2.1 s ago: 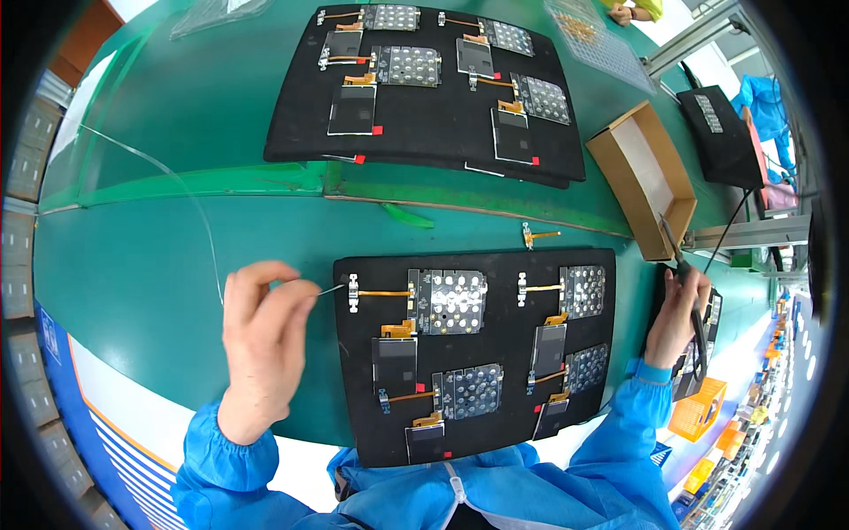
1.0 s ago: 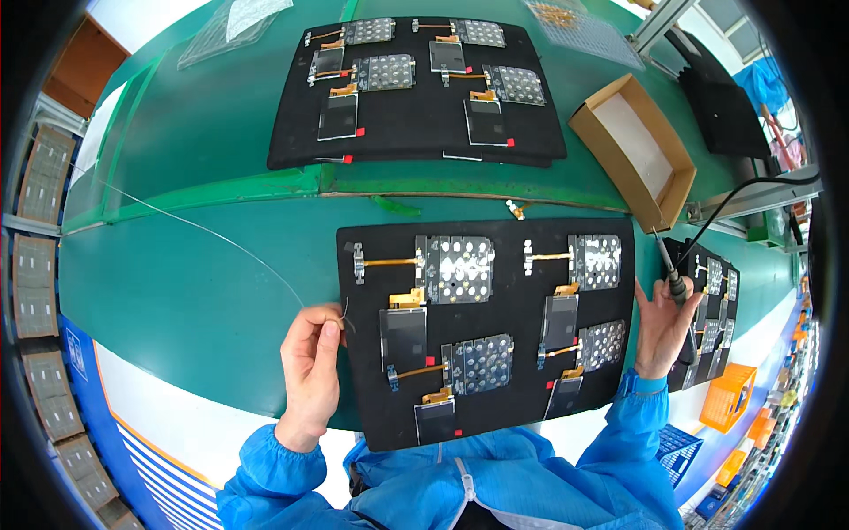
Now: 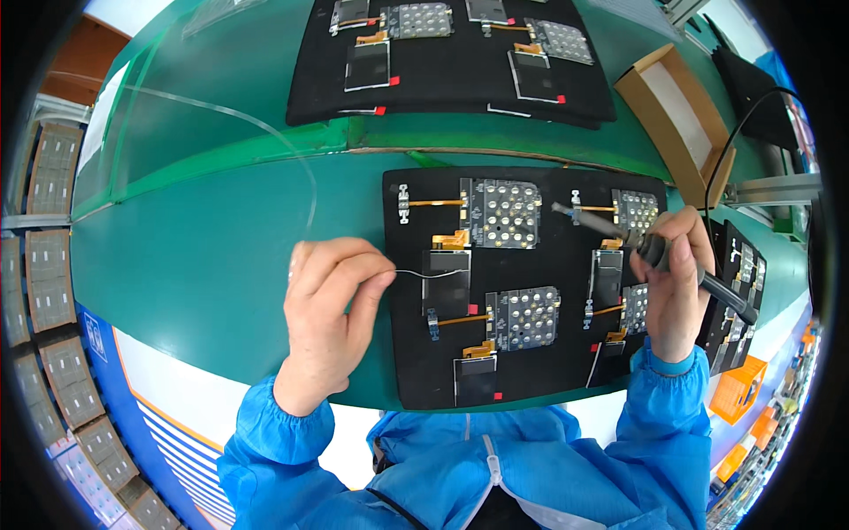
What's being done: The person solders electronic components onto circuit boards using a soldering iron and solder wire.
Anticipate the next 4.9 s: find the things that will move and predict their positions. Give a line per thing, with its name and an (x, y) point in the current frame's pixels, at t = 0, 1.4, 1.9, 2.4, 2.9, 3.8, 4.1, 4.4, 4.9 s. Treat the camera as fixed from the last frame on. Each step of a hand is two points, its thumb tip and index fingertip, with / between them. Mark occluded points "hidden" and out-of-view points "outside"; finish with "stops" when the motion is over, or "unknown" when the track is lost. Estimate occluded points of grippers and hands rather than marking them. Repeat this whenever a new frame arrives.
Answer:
soldering iron: (655, 250) (569, 237) (568, 240) (567, 242) (569, 241) (572, 241) (575, 243) (588, 240) (732, 232)
solder wire: (295, 151) (336, 159) (349, 164) (357, 165) (352, 164) (354, 164) (355, 164) (361, 166) (336, 174)
left hand: (381, 271)/(380, 267) (421, 253)/(418, 249) (436, 260)/(434, 253) (446, 265)/(443, 253) (452, 269)/(445, 240) (450, 267)/(445, 241) (453, 266)/(449, 239) (454, 265)/(449, 238) (376, 247)/(387, 232)
right hand: (681, 242)/(660, 238) (572, 211)/(577, 232) (575, 211)/(577, 230) (575, 215)/(579, 232) (578, 215)/(577, 228) (583, 218)/(579, 227) (585, 213)/(579, 224) (602, 207)/(592, 218) (737, 216)/(736, 216)

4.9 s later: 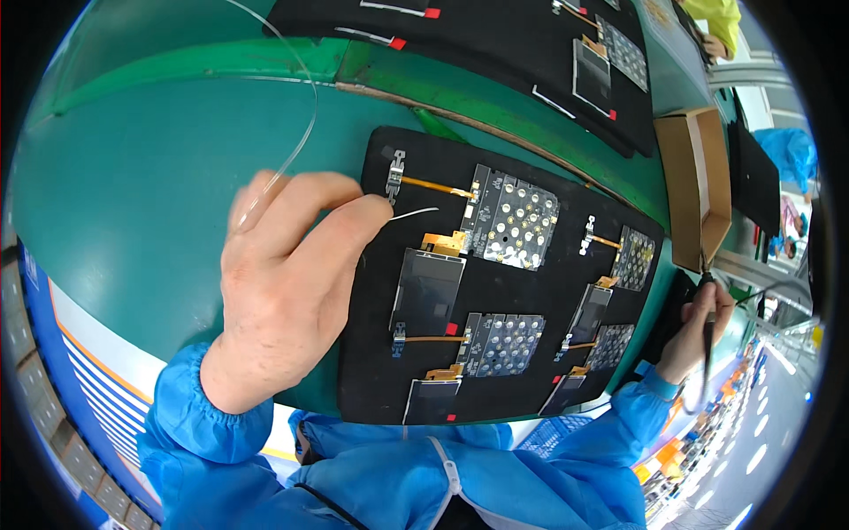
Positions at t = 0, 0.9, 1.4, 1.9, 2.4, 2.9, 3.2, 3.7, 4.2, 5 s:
soldering iron: (708, 298) (578, 268) (576, 271) (576, 271) (577, 271) (580, 273) (623, 282) (700, 295) (649, 456) (636, 466)
solder wire: (313, 113) (354, 90) (371, 99) (369, 97) (369, 100) (376, 103) (356, 103) (219, 59) hidden (292, 437)
left hand: (344, 227)/(367, 214) (396, 252)/(409, 236) (431, 273)/(438, 238) (431, 274)/(437, 237) (428, 273)/(436, 239) (432, 273)/(442, 238) (421, 260)/(436, 227) (354, 306)/(376, 302) (526, 492)/(589, 491) (81, 385)/(79, 389)
right hand: (718, 287)/(715, 285) (598, 250)/(587, 260) (599, 249)/(587, 260) (597, 252)/(587, 262) (597, 254)/(587, 262) (601, 256)/(588, 261) (660, 266)/(636, 261) (693, 276)/(708, 277) (570, 478)/(605, 481) (596, 475)/(609, 486)

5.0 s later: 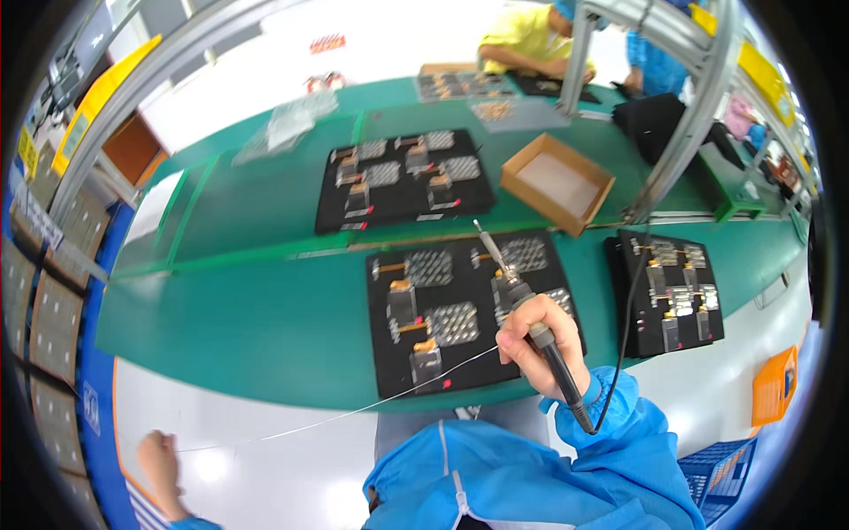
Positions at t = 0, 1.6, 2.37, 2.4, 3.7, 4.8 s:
soldering iron: (528, 311) (496, 308) (490, 313) (490, 314) (490, 312) (591, 262)
solder wire: (345, 415) (280, 301) (287, 304) (287, 305) (290, 313) (275, 337)
left hand: (170, 443)/(167, 445) (400, 349)/(397, 342) (407, 349)/(406, 340) (408, 349)/(407, 340) (417, 349)/(420, 336) (389, 360)/(386, 349)
right hand: (504, 333)/(517, 332) (495, 299)/(506, 298) (487, 304)/(499, 303) (487, 304)/(499, 304) (488, 301)/(500, 301) (602, 248)/(596, 258)

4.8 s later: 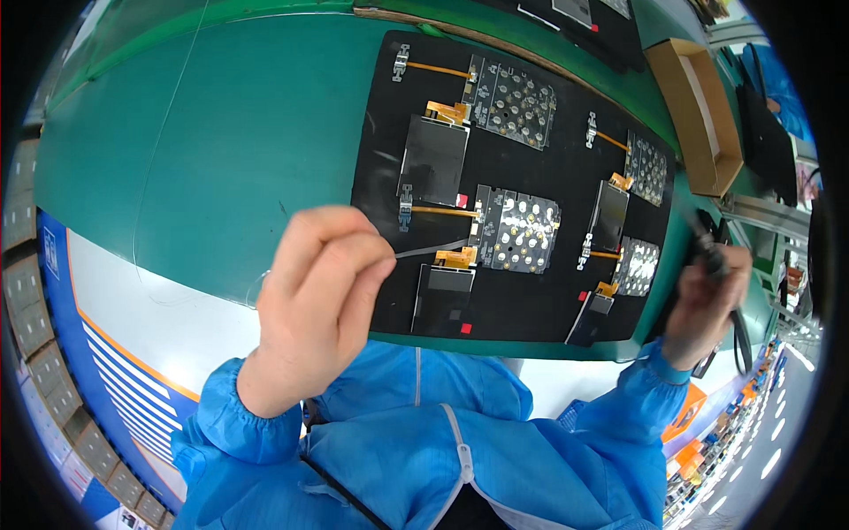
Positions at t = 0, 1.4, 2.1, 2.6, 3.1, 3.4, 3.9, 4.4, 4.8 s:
soldering iron: (714, 261) (581, 271) (578, 272) (578, 278) (580, 275) stops
solder wire: (146, 212) (154, 234) (157, 235) (159, 246) (156, 241) (157, 243) (162, 236) (160, 236) (158, 248)
left hand: (377, 262)/(379, 250) (424, 281)/(429, 272) (427, 281)/(432, 270) (431, 276)/(440, 267) (438, 284)/(446, 253) (438, 280)/(448, 251) (434, 279)/(444, 253) stops
right hand: (740, 269)/(717, 259) (591, 254)/(593, 262) (592, 253)/(592, 264) (590, 257)/(593, 264) (595, 256)/(593, 262) stops

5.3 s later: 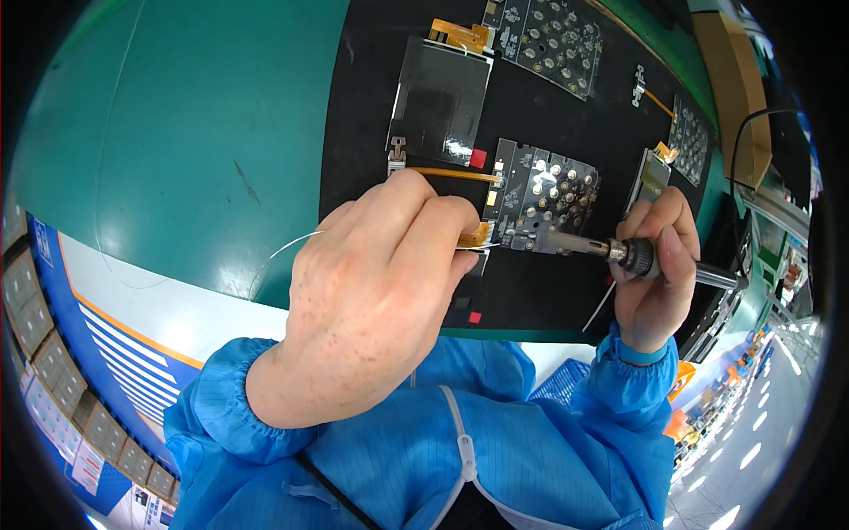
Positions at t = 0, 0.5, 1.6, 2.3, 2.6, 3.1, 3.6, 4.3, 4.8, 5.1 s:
soldering iron: (639, 257) (756, 233) (699, 161) (677, 156) (677, 155) (676, 157) (675, 156) (679, 159) (744, 205) (752, 233)
solder wire: (102, 252) outside hidden hidden hidden hidden outside outside hidden (99, 27)
left hand: (450, 255)/(460, 227) (295, 151)/(318, 153) (439, 52)/(447, 26) (509, 96)/(530, 82) (525, 103)/(544, 88) (538, 113)/(554, 97) (537, 108)/(562, 87) (537, 108)/(565, 88) (554, 100)/(592, 59) (525, 143)/(564, 107)
right hand: (674, 235)/(645, 230) (755, 221)/(758, 225) (720, 147)/(703, 161) (688, 135)/(679, 154) (689, 133)/(681, 153) (691, 136)/(682, 156) (693, 138)/(684, 156) (698, 139)/(686, 157) (766, 209)/(749, 204) (760, 229)/(753, 225)

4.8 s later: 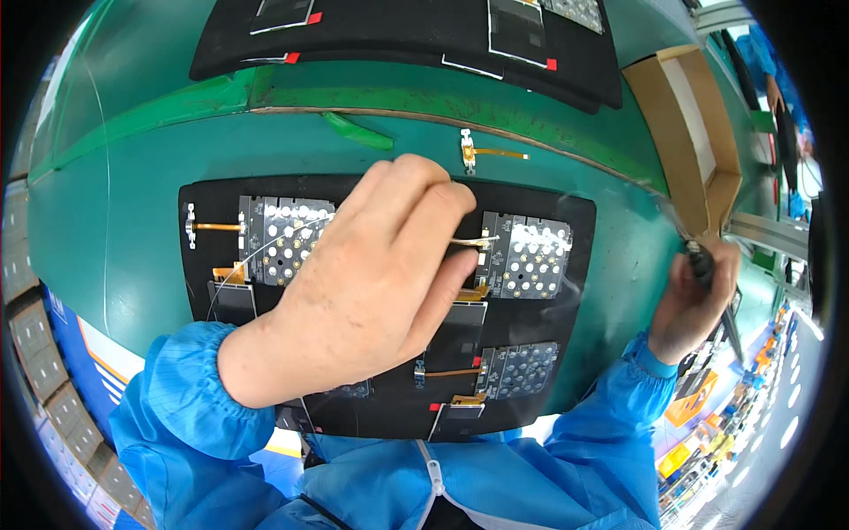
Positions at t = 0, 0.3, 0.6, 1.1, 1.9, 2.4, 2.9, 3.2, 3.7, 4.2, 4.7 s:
soldering iron: (700, 262) (722, 274) (670, 277) (626, 276) (611, 253) (607, 247) (613, 245) (612, 247) (609, 244) (609, 242) (607, 236)
solder wire: (106, 252) (103, 285) (104, 293) (104, 283) (113, 266) (116, 264) (121, 261) (124, 259) (133, 265) (135, 259) (144, 268)
left hand: (442, 256)/(466, 216) (415, 305)/(431, 284) (415, 336)/(478, 295) (416, 330)/(472, 290) (410, 328)/(472, 288) (404, 332)/(466, 288) (405, 331)/(468, 288) (403, 332)/(470, 288) (404, 327)/(467, 287) (408, 328)/(472, 284) (416, 325)/(474, 281)
right hand: (727, 262)/(708, 258) (730, 269)/(724, 264) (692, 309)/(676, 264) (550, 307)/(587, 263) (536, 302)/(576, 262) (536, 300)/(570, 259) (538, 297)/(576, 257) (538, 297)/(577, 257) (537, 298)/(572, 255) (537, 296)/(575, 251) (530, 300)/(579, 256)

